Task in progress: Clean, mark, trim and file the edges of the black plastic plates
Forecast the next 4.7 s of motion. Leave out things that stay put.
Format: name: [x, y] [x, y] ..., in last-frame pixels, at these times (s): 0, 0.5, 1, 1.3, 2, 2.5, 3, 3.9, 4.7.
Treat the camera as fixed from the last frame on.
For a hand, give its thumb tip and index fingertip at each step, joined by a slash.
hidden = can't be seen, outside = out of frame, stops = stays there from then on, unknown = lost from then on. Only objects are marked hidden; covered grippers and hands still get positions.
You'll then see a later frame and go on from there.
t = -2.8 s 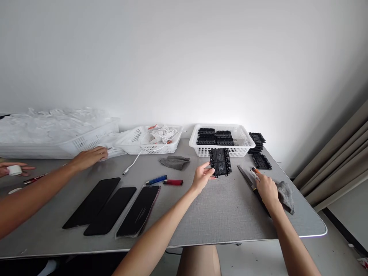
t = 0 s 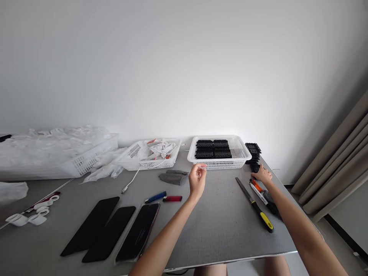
black plastic plate: [255, 167] [245, 173] [215, 181] [215, 184] [213, 191] [219, 178] [212, 178] [210, 177] [219, 180]
orange utility knife: [257, 186] [257, 186] [257, 186] [257, 186] [257, 186] [257, 186] [257, 186] [256, 181] [242, 175]
left hand: [204, 170]/[206, 169] [210, 186]/[213, 185] [209, 188]/[210, 189] [211, 187]/[209, 192] [206, 181]/[203, 190] [214, 187]/[211, 180] [210, 185]/[205, 178] [209, 184]/[203, 178] [216, 190]/[212, 179]
right hand: [251, 174]/[261, 167] [244, 177]/[250, 164] [212, 193]/[220, 170] [212, 196]/[220, 172] [224, 180]/[223, 183] [227, 179]/[230, 181] [236, 180]/[236, 178] [256, 183]/[259, 184] [232, 178]/[236, 177]

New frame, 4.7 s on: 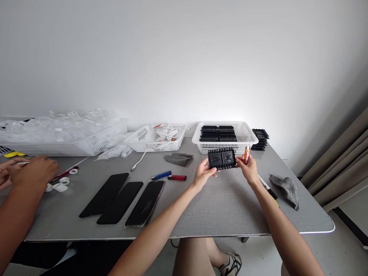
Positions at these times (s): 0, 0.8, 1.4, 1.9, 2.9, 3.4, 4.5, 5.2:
black plastic plate: [222, 159] [221, 158] [230, 163] [230, 163] [228, 162] [228, 161] [228, 158] [224, 159]
orange utility knife: [246, 156] [228, 170] [223, 173] [226, 171] [225, 174] [227, 171] [246, 160] [244, 161]
left hand: [218, 169]/[216, 160] [218, 169]/[213, 159] [221, 174]/[221, 164] [222, 173]/[221, 165] [220, 173]/[219, 163] [220, 173]/[219, 163] [219, 168]/[218, 161] [221, 172]/[221, 166]
right hand: [236, 158]/[240, 158] [226, 160]/[226, 172] [222, 166]/[224, 178] [225, 166]/[227, 175] [223, 167]/[224, 176] [227, 166]/[228, 173] [235, 156]/[237, 162] [243, 156]/[243, 163]

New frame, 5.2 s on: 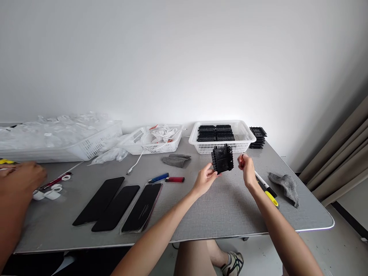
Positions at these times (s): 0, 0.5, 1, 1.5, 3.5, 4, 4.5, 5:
orange utility knife: [242, 161] [227, 168] [232, 166] [232, 166] [242, 161] [223, 177] [228, 172] [240, 165]
left hand: [219, 172]/[220, 166] [220, 176]/[223, 168] [220, 176]/[223, 167] [219, 176]/[222, 167] [218, 171]/[214, 161] [222, 177]/[220, 167] [222, 174]/[219, 166] [220, 172]/[215, 163]
right hand: [241, 155]/[241, 163] [228, 165]/[230, 173] [232, 162]/[233, 169] [231, 160]/[232, 170] [239, 157]/[240, 164] [220, 170]/[222, 178] [226, 165]/[228, 173] [240, 157]/[239, 166]

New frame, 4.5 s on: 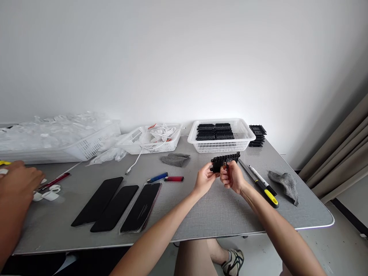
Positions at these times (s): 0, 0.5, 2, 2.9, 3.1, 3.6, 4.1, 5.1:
orange utility knife: [227, 171] [239, 163] [240, 162] [243, 159] [241, 159] [233, 166] [228, 168] [241, 158]
left hand: [221, 173]/[218, 165] [218, 171]/[214, 162] [217, 170]/[212, 161] [218, 170]/[219, 163] [219, 172]/[218, 163] [216, 170]/[216, 163] [219, 174]/[221, 165] [215, 167]/[211, 159]
right hand: [225, 164]/[227, 171] [239, 156]/[238, 164] [241, 153]/[239, 162] [233, 156]/[233, 159] [232, 156]/[233, 158] [232, 159]/[232, 167] [226, 164]/[228, 171] [231, 158]/[232, 157]

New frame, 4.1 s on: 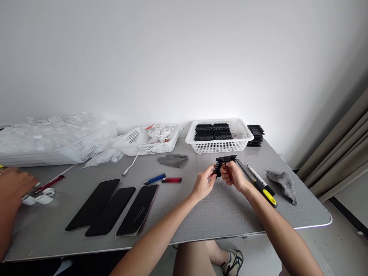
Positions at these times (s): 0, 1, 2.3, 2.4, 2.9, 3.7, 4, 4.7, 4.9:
black plastic plate: [225, 163] [218, 161] [215, 161] [217, 161] [224, 164] [216, 164] [218, 171] [218, 165] [220, 161]
orange utility knife: [226, 169] [239, 159] hidden hidden [259, 171] [259, 168] [258, 167] [238, 159] [241, 157]
left hand: [217, 174]/[219, 165] [213, 168]/[209, 159] [210, 167]/[206, 157] [211, 168]/[207, 158] [211, 172]/[218, 172] [209, 164]/[211, 162] [211, 165]/[213, 166] [209, 163]/[211, 160] [215, 169]/[216, 164]
right hand: [225, 165]/[226, 171] [229, 158]/[230, 157] [252, 157]/[254, 159] [244, 153]/[242, 157] [230, 160]/[229, 155] [250, 159]/[250, 158] [259, 172]/[263, 170] [228, 164]/[234, 163] [231, 160]/[238, 161]

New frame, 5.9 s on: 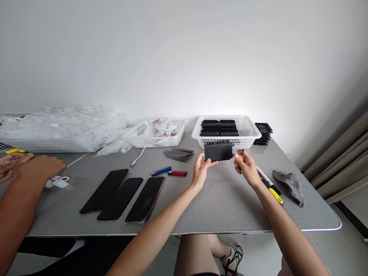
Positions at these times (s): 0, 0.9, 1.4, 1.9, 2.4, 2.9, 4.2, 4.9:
black plastic plate: [219, 152] [231, 157] [224, 153] [225, 153] [222, 152] [223, 153] [220, 154] [220, 161]
orange utility knife: [241, 156] [227, 169] [236, 165] [237, 166] [239, 160] [247, 156] [265, 168] [265, 168]
metal file with yellow and black handle: [267, 186] [267, 186] [267, 186] [267, 186] [267, 186] [267, 186] [267, 186] [258, 186]
left hand: [212, 159]/[210, 157] [220, 165]/[221, 165] [216, 161]/[216, 159] [215, 161]/[216, 159] [213, 160]/[213, 158] [213, 160]/[213, 157] [213, 159]/[211, 163] [206, 165]/[215, 162]
right hand: [235, 155]/[236, 158] [226, 165]/[229, 173] [234, 158]/[235, 168] [235, 160]/[237, 167] [239, 153]/[240, 163] [237, 154]/[236, 153] [263, 169]/[269, 169] [263, 184]/[266, 186]

